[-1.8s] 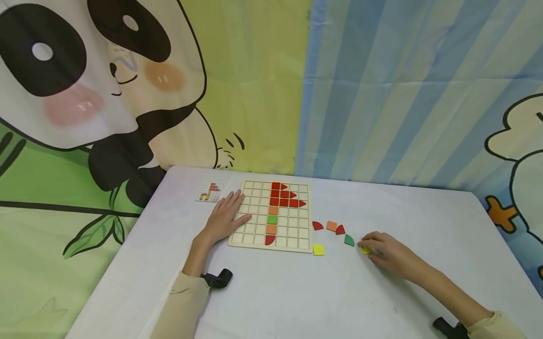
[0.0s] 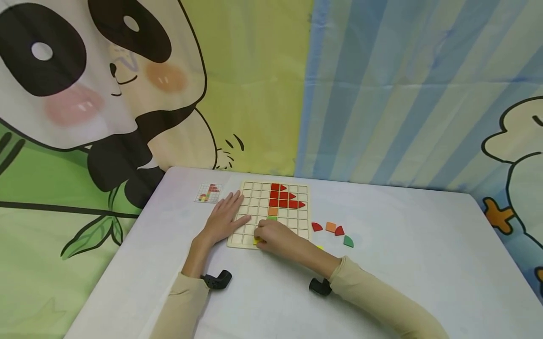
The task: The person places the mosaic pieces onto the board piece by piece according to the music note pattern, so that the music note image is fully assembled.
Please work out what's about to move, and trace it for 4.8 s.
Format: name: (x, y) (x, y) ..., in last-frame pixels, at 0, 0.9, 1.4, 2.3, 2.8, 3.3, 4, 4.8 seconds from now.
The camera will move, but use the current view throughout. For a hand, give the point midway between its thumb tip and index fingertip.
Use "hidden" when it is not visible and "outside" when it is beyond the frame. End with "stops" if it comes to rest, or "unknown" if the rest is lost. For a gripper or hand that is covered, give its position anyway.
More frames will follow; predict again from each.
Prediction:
yellow square tile: (321, 247) (321, 247) (321, 247) (315, 251) (302, 246) (265, 230) (259, 230) (260, 230)
right hand: (254, 246) (287, 255) (316, 265) (318, 262) (302, 252) (265, 235) (257, 235) (284, 260)

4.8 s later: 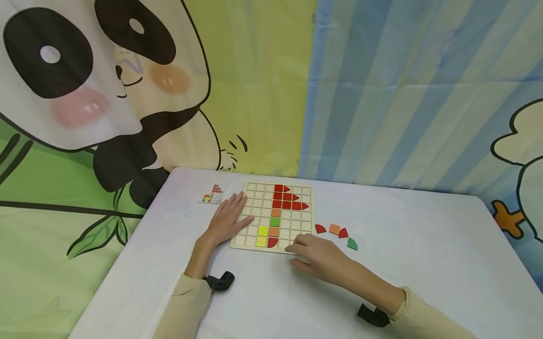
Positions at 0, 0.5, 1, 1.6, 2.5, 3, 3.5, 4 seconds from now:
red quarter-circle tile: (344, 233) (344, 233) (343, 234) (343, 235) (347, 230) (346, 229) (342, 223) (285, 216)
right hand: (287, 262) (309, 265) (339, 240) (340, 243) (345, 237) (342, 234) (336, 227) (279, 220)

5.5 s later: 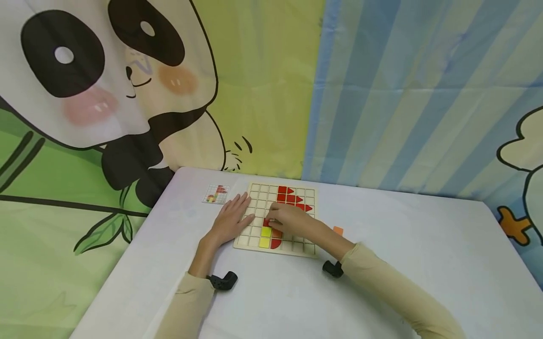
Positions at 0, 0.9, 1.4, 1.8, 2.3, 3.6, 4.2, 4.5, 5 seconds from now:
green quarter-circle tile: (356, 251) (356, 251) hidden hidden hidden (354, 248) (351, 248) (347, 244) (297, 234)
right hand: (266, 227) (337, 236) (335, 241) (328, 243) (326, 235) (351, 252) (348, 254) (345, 249) (294, 240)

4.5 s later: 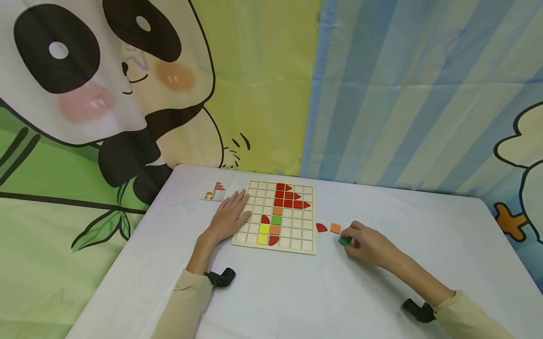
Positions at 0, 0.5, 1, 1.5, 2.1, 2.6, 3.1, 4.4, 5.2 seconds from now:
green quarter-circle tile: (344, 241) (295, 231) (251, 235) (253, 239) (250, 241) (251, 239) hidden (253, 238) (253, 238)
right hand: (342, 246) (292, 237) (249, 239) (249, 242) (250, 244) (248, 246) (251, 245) (255, 254) (309, 266)

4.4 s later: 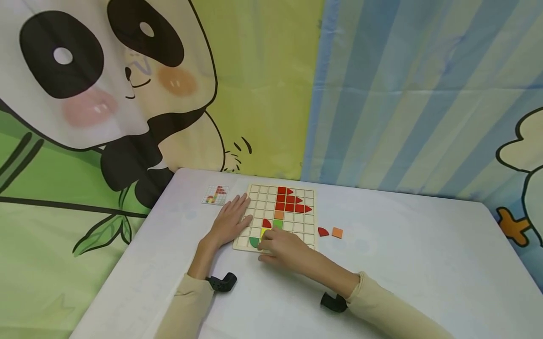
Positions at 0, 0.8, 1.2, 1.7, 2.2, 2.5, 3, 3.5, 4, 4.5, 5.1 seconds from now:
orange square tile: (337, 233) (337, 233) (337, 233) (337, 232) (337, 234) (325, 229) (266, 228) (256, 229) stops
right hand: (257, 259) (311, 271) (334, 239) (334, 237) (334, 238) (321, 234) (262, 232) (251, 234) (253, 236) (277, 228) (318, 227)

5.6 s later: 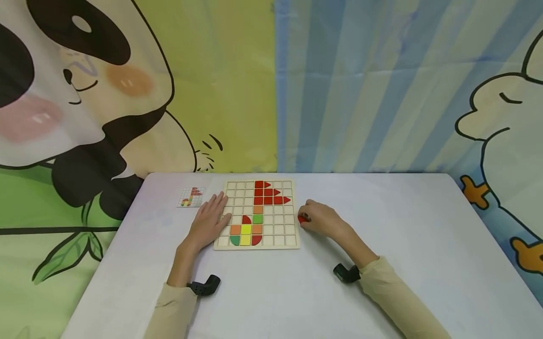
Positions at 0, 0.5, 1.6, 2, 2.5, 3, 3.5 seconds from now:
red quarter-circle tile: (302, 219) (302, 215) (277, 211) (244, 214) (236, 220) stops
right hand: (298, 224) (297, 221) (276, 213) (242, 215) (232, 221) (233, 221) (249, 223)

